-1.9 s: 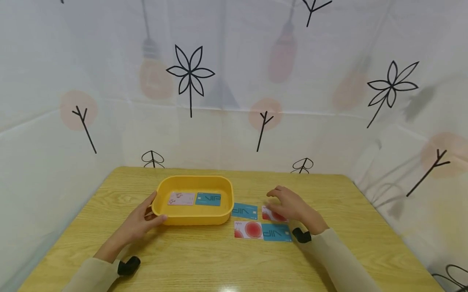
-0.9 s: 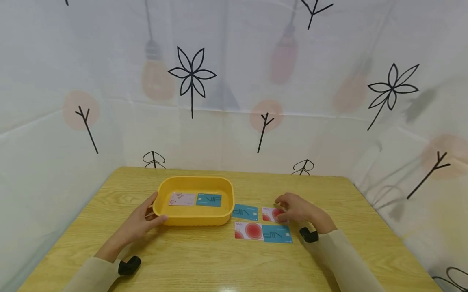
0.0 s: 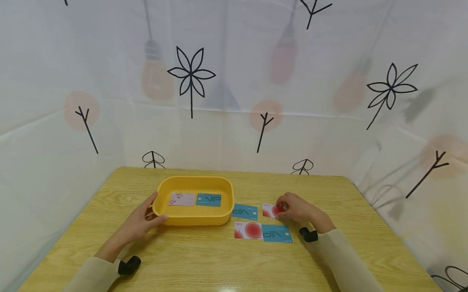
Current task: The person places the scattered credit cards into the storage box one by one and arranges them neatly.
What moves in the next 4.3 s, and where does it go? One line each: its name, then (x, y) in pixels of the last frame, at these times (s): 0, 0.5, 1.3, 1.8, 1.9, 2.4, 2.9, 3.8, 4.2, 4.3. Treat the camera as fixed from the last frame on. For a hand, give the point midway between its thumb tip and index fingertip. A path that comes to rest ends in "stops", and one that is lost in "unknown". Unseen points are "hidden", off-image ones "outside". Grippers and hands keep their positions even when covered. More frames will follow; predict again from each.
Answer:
white card with red circle: (275, 212) (275, 211) (275, 208) (274, 205) (273, 205) (273, 203) (272, 202) (252, 188) (237, 186) (233, 187)
right hand: (284, 213) (286, 213) (286, 206) (286, 202) (286, 201) (286, 199) (284, 197) (265, 186) (250, 184) (246, 184)

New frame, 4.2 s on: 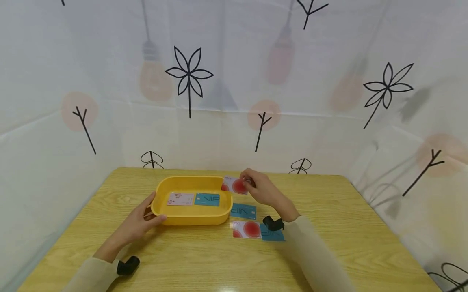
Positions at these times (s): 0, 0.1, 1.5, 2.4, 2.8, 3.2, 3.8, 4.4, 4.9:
white card with red circle: (235, 186) (232, 187) (196, 196) (177, 202) (176, 204) (177, 207) stops
right hand: (248, 183) (245, 184) (208, 192) (189, 197) (187, 199) (187, 202) (191, 202) (187, 205) (187, 206)

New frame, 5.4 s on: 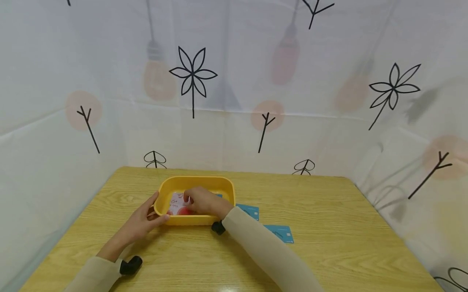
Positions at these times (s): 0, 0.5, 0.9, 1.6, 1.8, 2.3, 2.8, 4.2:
right hand: (190, 207) (190, 206) (196, 204) (216, 199) (224, 198) (242, 196) (252, 198) (255, 209)

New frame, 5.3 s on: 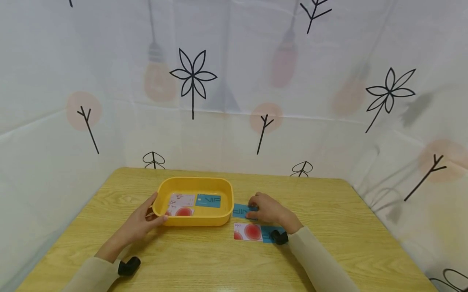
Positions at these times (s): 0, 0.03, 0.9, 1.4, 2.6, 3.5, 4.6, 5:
teal VIP card: (245, 212) (245, 212) (247, 210) (248, 208) (248, 203) (248, 197) (245, 189) (242, 187)
right hand: (254, 213) (254, 213) (256, 212) (256, 209) (258, 201) (259, 194) (258, 186) (255, 185)

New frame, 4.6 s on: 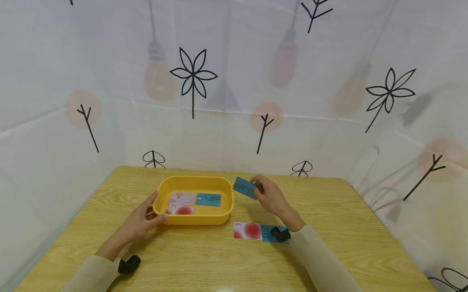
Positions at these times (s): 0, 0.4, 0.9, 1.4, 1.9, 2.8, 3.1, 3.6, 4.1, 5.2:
teal VIP card: (246, 188) (242, 187) (232, 187) (218, 189) (210, 198) (209, 207) (209, 207) stops
right hand: (258, 186) (255, 184) (244, 184) (231, 187) (220, 195) (216, 201) (217, 202) (217, 203) (217, 204) (216, 207)

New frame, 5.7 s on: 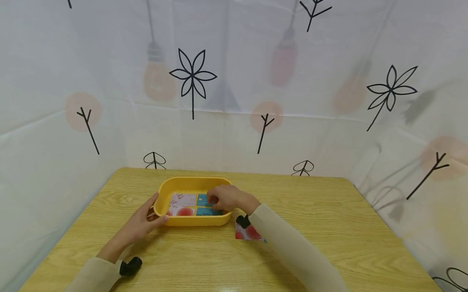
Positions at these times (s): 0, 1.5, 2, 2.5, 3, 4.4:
right hand: (217, 207) (247, 201) (254, 205) (259, 208) (266, 210) (275, 228)

